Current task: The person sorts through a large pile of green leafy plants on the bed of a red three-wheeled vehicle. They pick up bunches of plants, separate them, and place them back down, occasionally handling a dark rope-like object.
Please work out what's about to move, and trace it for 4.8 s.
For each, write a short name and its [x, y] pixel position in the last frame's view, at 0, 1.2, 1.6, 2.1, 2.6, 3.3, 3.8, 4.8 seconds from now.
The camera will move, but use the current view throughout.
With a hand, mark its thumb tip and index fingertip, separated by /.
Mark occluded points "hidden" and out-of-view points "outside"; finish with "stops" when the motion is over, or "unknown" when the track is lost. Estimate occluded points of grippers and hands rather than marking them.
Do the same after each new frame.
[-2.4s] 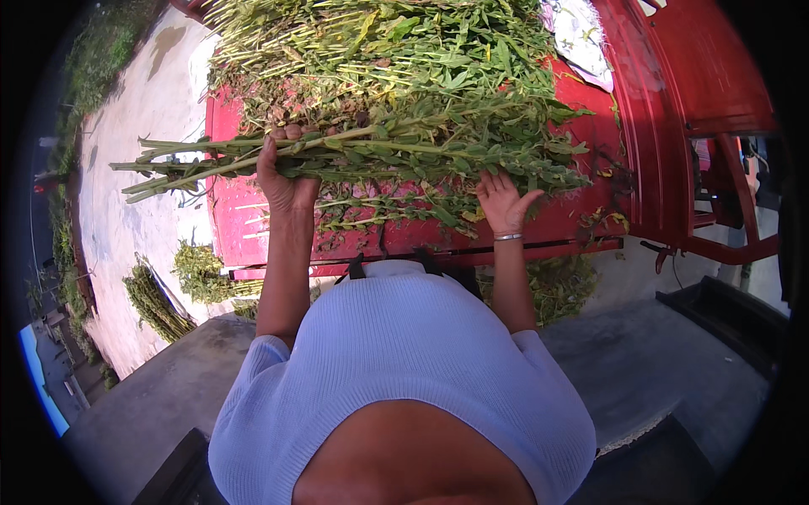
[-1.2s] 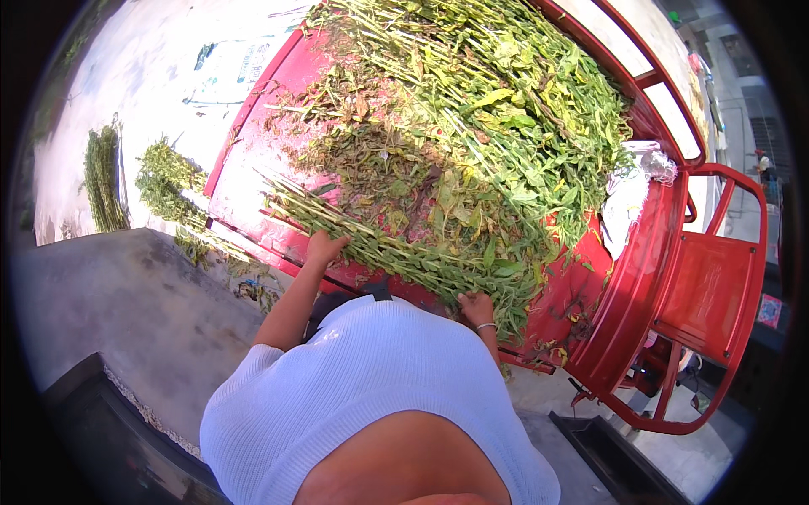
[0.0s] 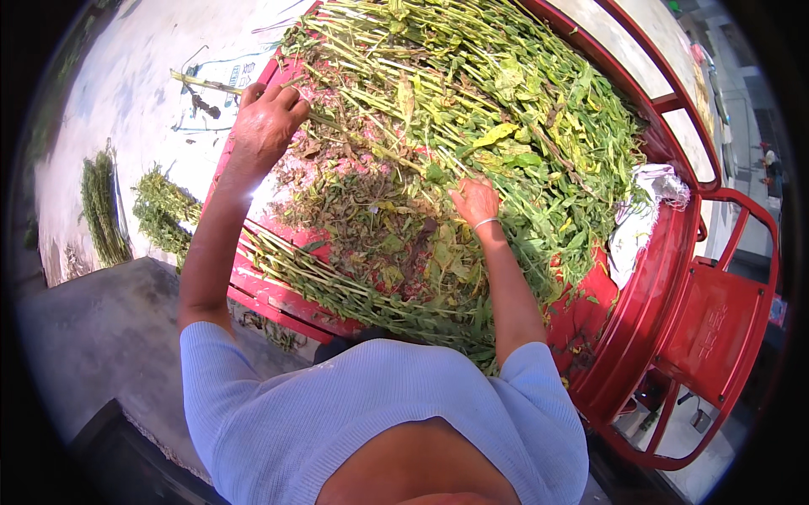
bunch of green sesame stalks: [398, 160] [433, 309] [411, 315] [416, 321] [410, 332] [424, 336] [417, 331] [425, 343]
left hand: [298, 115]/[299, 106] [373, 305]/[372, 304] [370, 328]/[369, 325] [356, 308]/[357, 296] [366, 338]/[359, 329] [370, 347]/[356, 338] [363, 340]/[352, 331] [358, 336]/[346, 329]
right hand: [453, 192]/[465, 187] [497, 303]/[506, 293] [450, 311]/[461, 283] [457, 337]/[468, 325] [435, 328]/[473, 307] [484, 326]/[507, 323] [506, 325]/[503, 326] [389, 365]/[396, 358]

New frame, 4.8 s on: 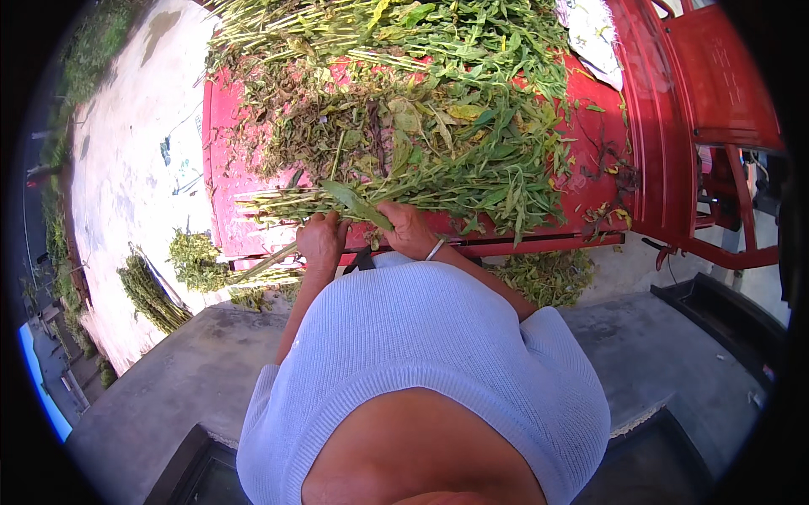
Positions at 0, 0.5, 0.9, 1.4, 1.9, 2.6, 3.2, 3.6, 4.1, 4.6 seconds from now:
bunch of green sesame stalks: [411, 196] [404, 194] [401, 198] [405, 195] [402, 193] [393, 189] [392, 192] hidden hidden hidden
left hand: [349, 223]/[335, 221] [350, 224]/[337, 218] [347, 223]/[334, 219] [346, 223]/[335, 217] [323, 222]/[315, 215] [316, 200]/[310, 191] [317, 198]/[315, 187] [314, 195]/[295, 178] [289, 124]/[284, 124] [321, 51]/[333, 54]
right hand: [375, 227]/[380, 217] [414, 159]/[419, 158] [402, 188]/[411, 152] [392, 208]/[393, 205] [509, 194]/[514, 188] [501, 279]/[506, 270] [451, 183]/[464, 170] [422, 94]/[425, 70] [397, 66]/[383, 33] [404, 70]/[382, 44]

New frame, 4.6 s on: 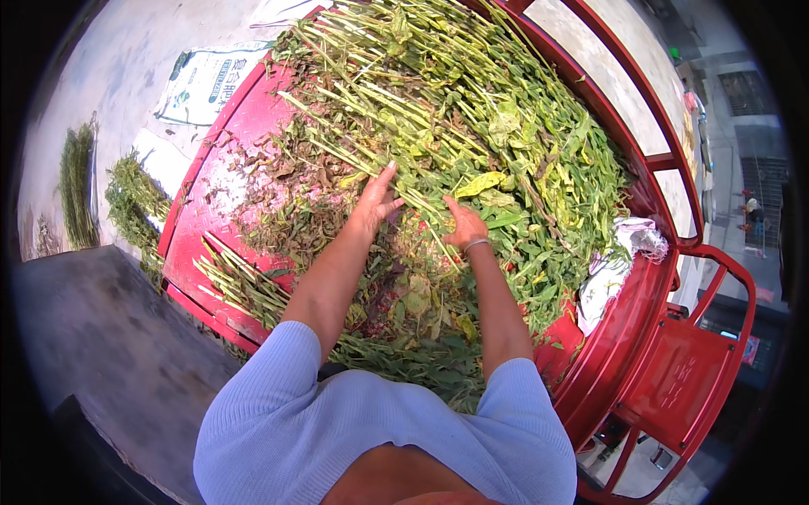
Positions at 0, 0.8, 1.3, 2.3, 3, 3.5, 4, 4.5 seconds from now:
bunch of green sesame stalks: [423, 202] [397, 226] [380, 293] [358, 398] [363, 402] [383, 399] [385, 364] [399, 367]
dark withered leaves: hidden hidden hidden hidden [421, 454] hidden outside hidden
left hand: [392, 162]/[397, 166] [306, 233]/[310, 201] [337, 317]/[351, 256] [296, 403]/[301, 382] [363, 426]/[371, 400] [376, 406]/[379, 398] [355, 347]/[362, 341] [202, 324]/[237, 348]
right hand: [445, 239]/[447, 197] [458, 271]/[476, 247] [430, 336]/[455, 304] [436, 361]/[447, 321] [440, 463]/[415, 458] unknown

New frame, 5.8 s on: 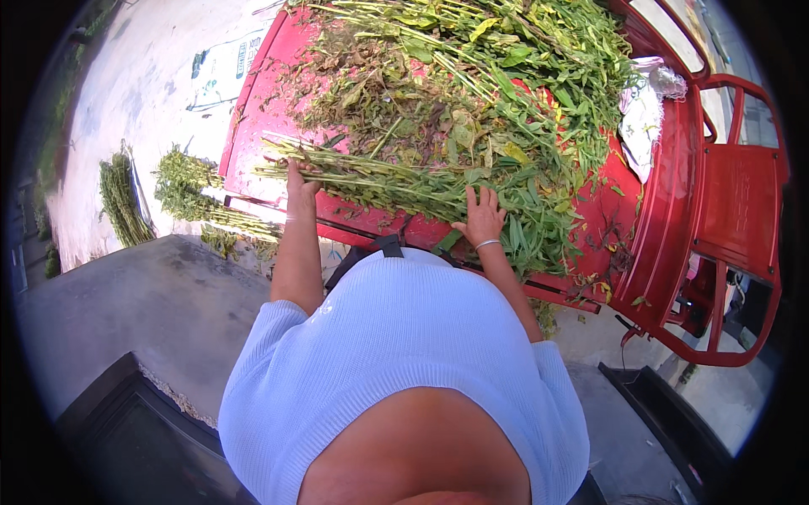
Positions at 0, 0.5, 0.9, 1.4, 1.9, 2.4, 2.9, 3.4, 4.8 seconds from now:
bunch of green sesame stalks: [398, 181] [422, 185] hidden hidden hidden hidden hidden hidden hidden
bunch of leafy sesame stalks: hidden hidden [463, 67] [434, 50] [447, 52] [479, 32] [486, 14] [447, 115] [475, 106]
left hand: [287, 158]/[298, 162] [368, 174]/[345, 144] [392, 194]/[382, 165] [389, 155]/[379, 147] [411, 93]/[401, 84] [404, 110]/[405, 110] [375, 125]/[380, 123] [364, 67]/[378, 55] [389, 55]/[406, 59]
right hand: [459, 225]/[471, 187] [459, 218]/[469, 188] [475, 102]/[486, 76] [451, 74]/[457, 59] [481, 74]/[482, 68] [485, 60]/[501, 45] [502, 42]/[502, 27] [484, 138]/[487, 144] [510, 157]/[531, 128]

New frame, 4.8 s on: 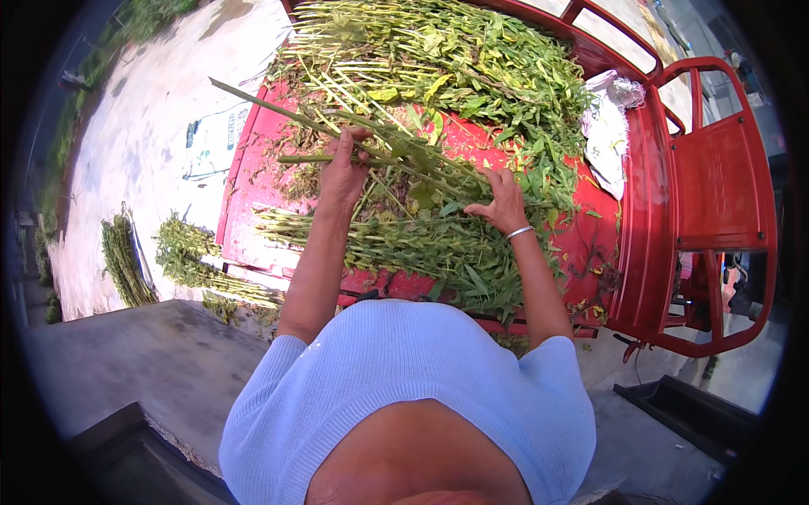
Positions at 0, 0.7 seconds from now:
bunch of leafy sesame stalks: [423, 164] [406, 175]
left hand: [342, 131]/[358, 133] [368, 171]/[379, 167]
right hand: [467, 205]/[483, 173] [445, 188]/[454, 183]

